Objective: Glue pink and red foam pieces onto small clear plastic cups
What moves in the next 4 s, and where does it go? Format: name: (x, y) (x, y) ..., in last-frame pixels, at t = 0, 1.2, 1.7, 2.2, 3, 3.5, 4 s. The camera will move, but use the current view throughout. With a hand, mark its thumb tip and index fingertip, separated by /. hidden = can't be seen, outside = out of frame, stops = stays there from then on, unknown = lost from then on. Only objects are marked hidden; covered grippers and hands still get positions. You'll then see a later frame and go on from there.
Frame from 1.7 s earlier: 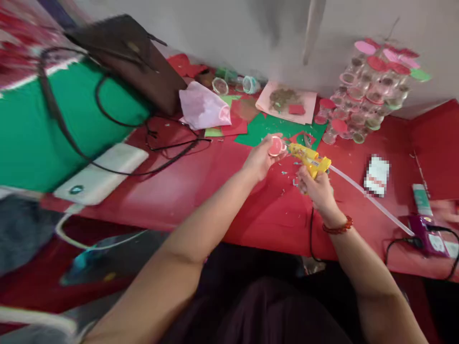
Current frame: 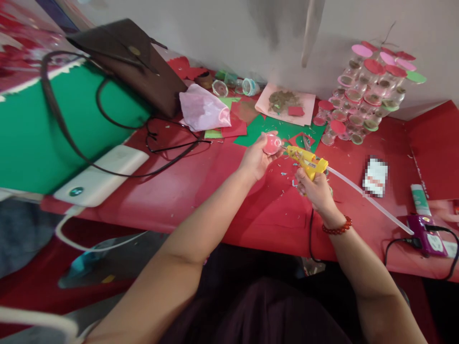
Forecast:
yellow hot glue gun: (306, 161) hidden (339, 167) (341, 173) (345, 177) stops
clear plastic cup with red foam lid: (273, 144) (265, 141) (264, 140) (266, 142) (269, 142) (268, 142) (272, 144)
left hand: (264, 127)/(276, 131) (251, 128)/(266, 131) (252, 128)/(265, 130) (255, 129)/(269, 133) (259, 132)/(269, 134) (257, 132)/(269, 134) (267, 135)/(276, 136)

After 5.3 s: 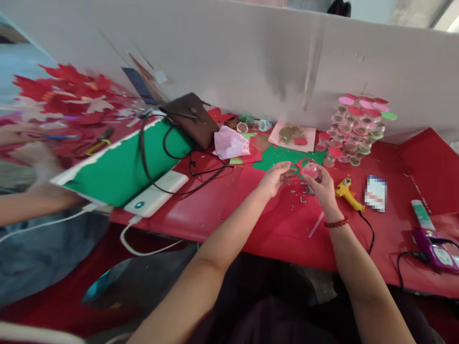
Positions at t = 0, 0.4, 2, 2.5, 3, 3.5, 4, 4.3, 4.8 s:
clear plastic cup with green-white rim: hidden hidden hidden hidden hidden (248, 129) (243, 119) (256, 147) (270, 162)
clear plastic cup with blue rim: (264, 125) (264, 125) (266, 126) (264, 131) (263, 136) (259, 140) (255, 143) stops
left hand: (291, 164)/(291, 163) (270, 149)/(269, 149) (261, 130)/(262, 131) unknown
right hand: (303, 174)/(310, 165) (309, 171)/(314, 163) (305, 172)/(307, 167) (306, 170)/(309, 167) (311, 168)/(314, 166) (311, 169)/(313, 166) (309, 171)/(316, 162) (299, 181)/(304, 171) (302, 177)/(306, 174)

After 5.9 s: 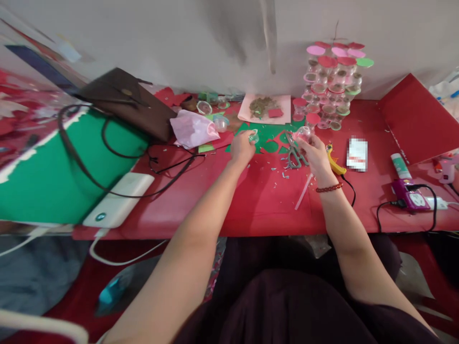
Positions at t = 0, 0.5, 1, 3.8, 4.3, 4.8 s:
grey-handled scissors: (295, 152) (297, 152) (296, 154) (283, 125) stops
large red sheet: (255, 185) (255, 185) (255, 185) (255, 185) (250, 188) (230, 191)
left hand: (252, 142)/(258, 136) (294, 162)/(300, 155) (287, 154)/(300, 148) (210, 178)/(201, 168) (216, 186)/(213, 180) (197, 198)/(190, 202)

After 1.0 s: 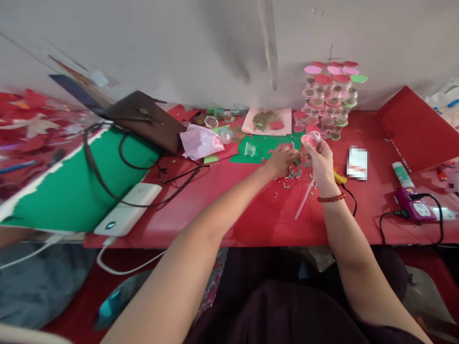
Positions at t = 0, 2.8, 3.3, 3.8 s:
grey-handled scissors: (296, 164) (284, 137) stops
large red sheet: (258, 194) (258, 194) (251, 198) (230, 202)
left hand: (288, 164)/(301, 158) (213, 188)/(205, 179) (219, 196)/(216, 190) (200, 208)/(194, 211)

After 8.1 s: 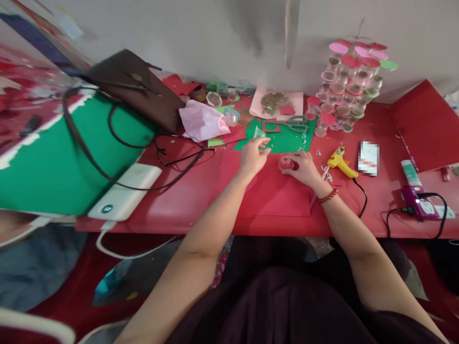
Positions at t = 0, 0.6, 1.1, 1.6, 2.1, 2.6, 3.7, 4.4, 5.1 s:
clear plastic cup with red foam lid: (288, 164) (287, 162) (287, 166) (285, 164) (281, 159) stops
clear plastic cup with green-white rim: (259, 134) (259, 134) (258, 137) (285, 147) (308, 142) (293, 147) (289, 148) (291, 154) (294, 155)
left hand: (269, 151)/(272, 141) (285, 171)/(286, 159) (260, 145)/(255, 138) (279, 144)/(277, 147) (289, 167)/(286, 157) (286, 163)/(286, 150) (285, 163)/(284, 151) (291, 160)/(286, 148) (279, 144)/(281, 153)
right hand: (280, 172)/(282, 159) (284, 168)/(282, 161) (280, 172)/(284, 160) (296, 147)/(291, 147) (315, 137)/(316, 146) (296, 151)/(297, 149) (289, 153)/(289, 153) (279, 166)/(289, 138) (289, 160)/(289, 145)

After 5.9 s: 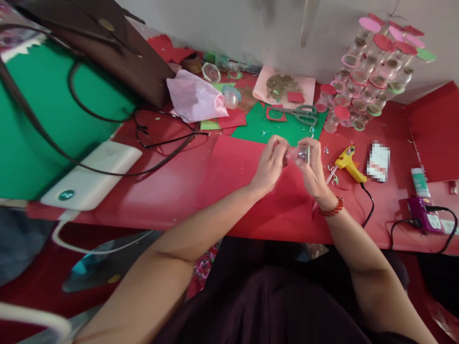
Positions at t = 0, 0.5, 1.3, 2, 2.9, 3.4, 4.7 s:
clear plastic cup with red foam lid: (288, 155) (290, 154) (284, 156) (294, 152) (302, 154) (299, 145) (284, 147)
clear plastic cup with green-white rim: (302, 154) (304, 152) (286, 151) (292, 145) (278, 149) (294, 132) (301, 152)
left hand: (286, 139)/(283, 151) (287, 141)/(285, 151) (282, 137)/(295, 128) (291, 136)/(295, 131) (288, 152)/(295, 140) (290, 138)/(299, 135) (296, 152)/(294, 136)
right hand: (295, 158)/(294, 143) (297, 157)/(295, 141) (281, 165)/(293, 133) (294, 158)/(301, 141) (293, 161)/(294, 139) (294, 151)/(302, 135) (300, 148)/(300, 148)

